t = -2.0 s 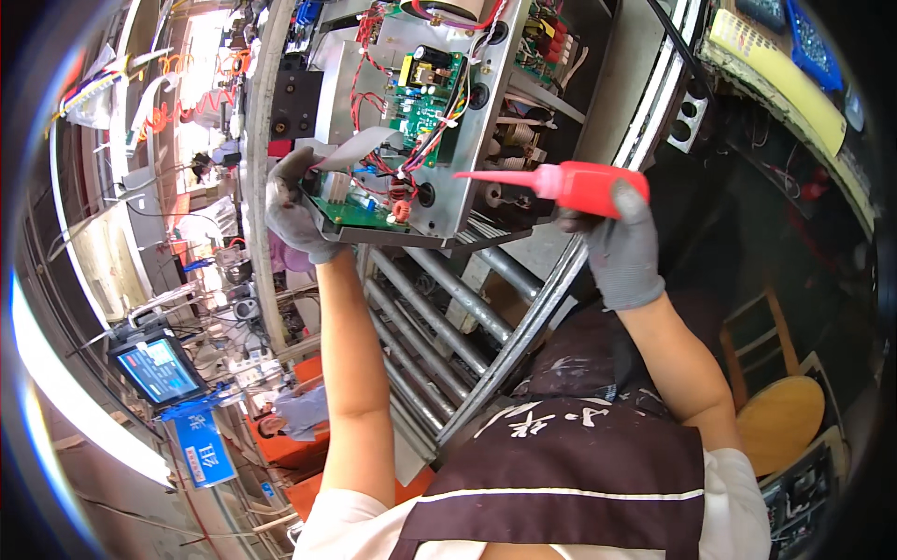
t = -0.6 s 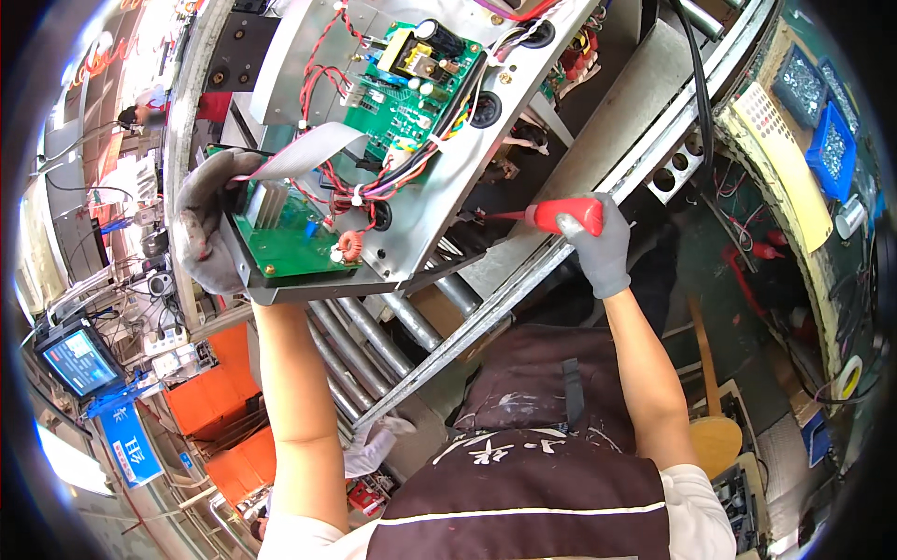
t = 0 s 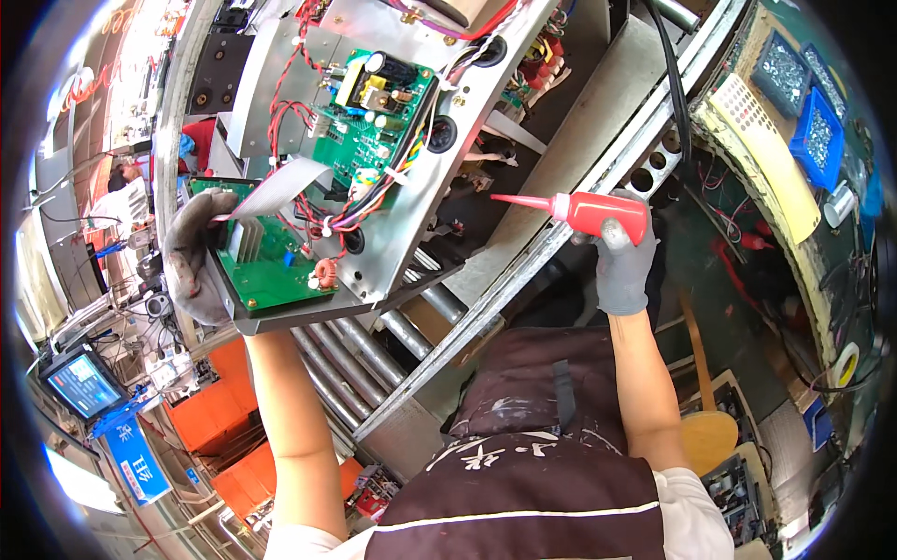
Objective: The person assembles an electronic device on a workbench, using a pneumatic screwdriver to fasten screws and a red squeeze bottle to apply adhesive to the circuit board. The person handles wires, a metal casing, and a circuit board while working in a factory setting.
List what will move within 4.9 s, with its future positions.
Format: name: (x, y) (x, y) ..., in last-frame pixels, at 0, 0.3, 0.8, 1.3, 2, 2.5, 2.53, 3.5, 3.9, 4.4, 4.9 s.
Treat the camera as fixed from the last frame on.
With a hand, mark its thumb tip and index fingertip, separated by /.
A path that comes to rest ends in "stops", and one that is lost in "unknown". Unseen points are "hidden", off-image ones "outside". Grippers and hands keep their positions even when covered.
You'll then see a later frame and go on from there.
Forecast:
red squeeze bottle: (594, 214) (571, 204) (575, 199) (632, 187) (609, 139) (617, 123) (613, 124) (628, 102) (638, 89) (651, 74) (661, 51)
open metal device chassis with circuit boards: (413, 112) (413, 107) (406, 107) (401, 96) (406, 80) (405, 80) (406, 79) (409, 84) (407, 84) (411, 85) (416, 85)
left hand: (175, 266)/(198, 201) (169, 260)/(200, 196) (180, 265)/(200, 204) (184, 250)/(189, 202) (177, 260)/(199, 201) (176, 260)/(199, 202) (176, 259)/(199, 202) (210, 235)/(199, 205) (197, 249)/(199, 206) (208, 242)/(204, 206) (188, 259)/(210, 204)
right hand: (605, 221)/(614, 194) (575, 212)/(600, 189) (581, 201)/(599, 185) (659, 191)/(641, 173) (575, 154)/(645, 120) (582, 134)/(654, 106) (581, 138)/(650, 108) (593, 113)/(668, 86) (610, 96)/(675, 73) (619, 78)/(685, 61) (639, 53)/(692, 44)

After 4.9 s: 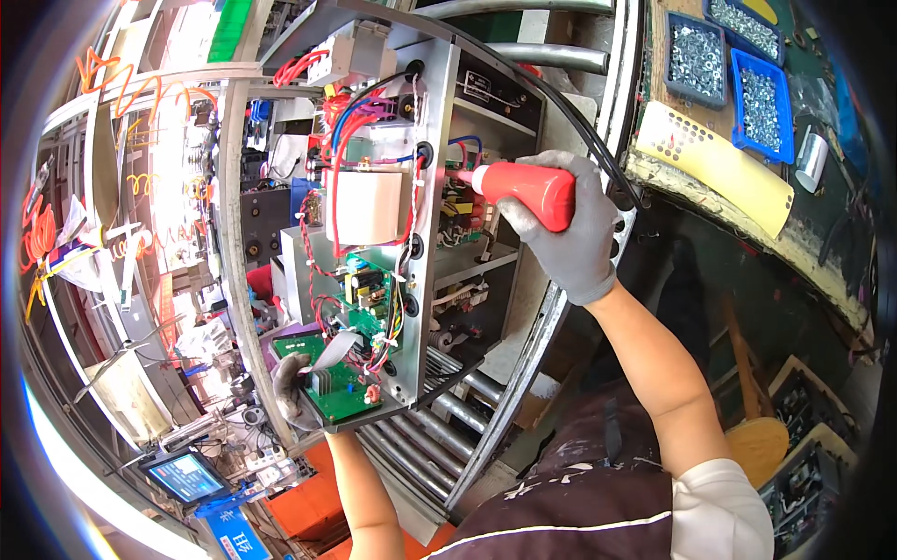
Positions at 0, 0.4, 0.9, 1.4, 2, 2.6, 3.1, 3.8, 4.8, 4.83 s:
red squeeze bottle: (521, 189) (584, 156) (530, 168) (436, 318) (451, 375) (454, 363) (461, 363) (466, 369) (428, 208) (419, 203)
open metal device chassis with circuit boards: (402, 246) (403, 242) (382, 231) (385, 238) (386, 246) (388, 242) (387, 240) (390, 245) (365, 238) (365, 238)
left hand: (287, 395)/(292, 359) (290, 384)/(301, 357) (321, 392)/(314, 376) (332, 387)/(324, 379) (324, 393)/(321, 380) (328, 389)/(322, 381) (324, 391)/(322, 379) (325, 392)/(320, 381) (300, 401)/(323, 367) (302, 398)/(325, 371)
right hand: (505, 202)/(546, 159) (598, 149)/(597, 140) (556, 127)/(525, 144) (442, 351)/(440, 258) (476, 389)/(438, 374) (474, 375)/(444, 359) (481, 371)/(449, 364) (487, 382)/(459, 369) (403, 173)/(426, 172) (390, 161)/(415, 165)

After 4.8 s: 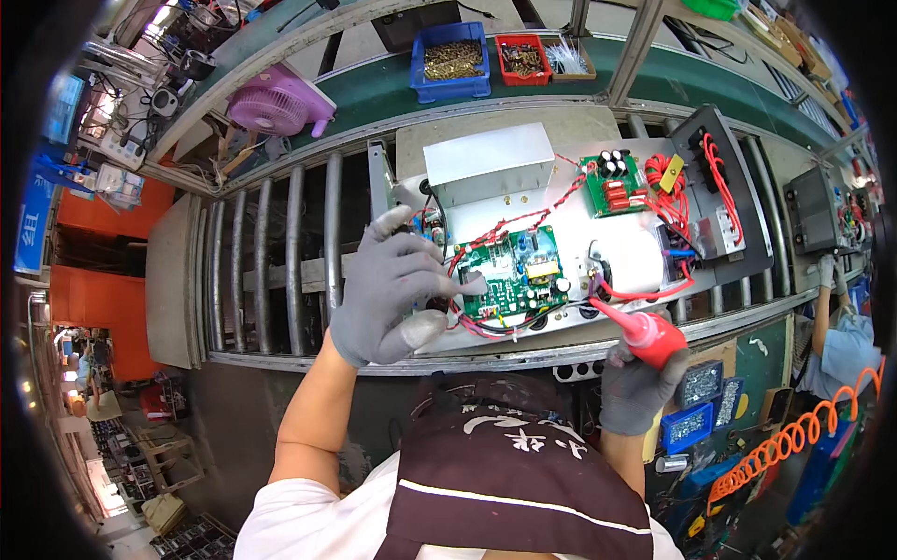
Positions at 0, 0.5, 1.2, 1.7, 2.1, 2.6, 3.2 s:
red squeeze bottle: (649, 337) (748, 186) (777, 376) (724, 428) (714, 440) (692, 424) (733, 383)
open metal device chassis with circuit boards: (575, 241) (575, 241) (565, 255) (575, 257) (568, 251) (529, 243) (497, 242)
left hand: (444, 320)/(446, 287) (455, 335)/(444, 307) (414, 301)/(428, 282) (314, 306)/(368, 226) (369, 288)/(374, 248) (367, 239)/(386, 231) (301, 261)/(303, 245)
right hand: (694, 354)/(660, 311) (769, 185)/(718, 152) (792, 389)/(780, 353) (730, 438)/(725, 412) (722, 446)/(716, 420) (697, 447)/(689, 415) (722, 389)/(740, 379)

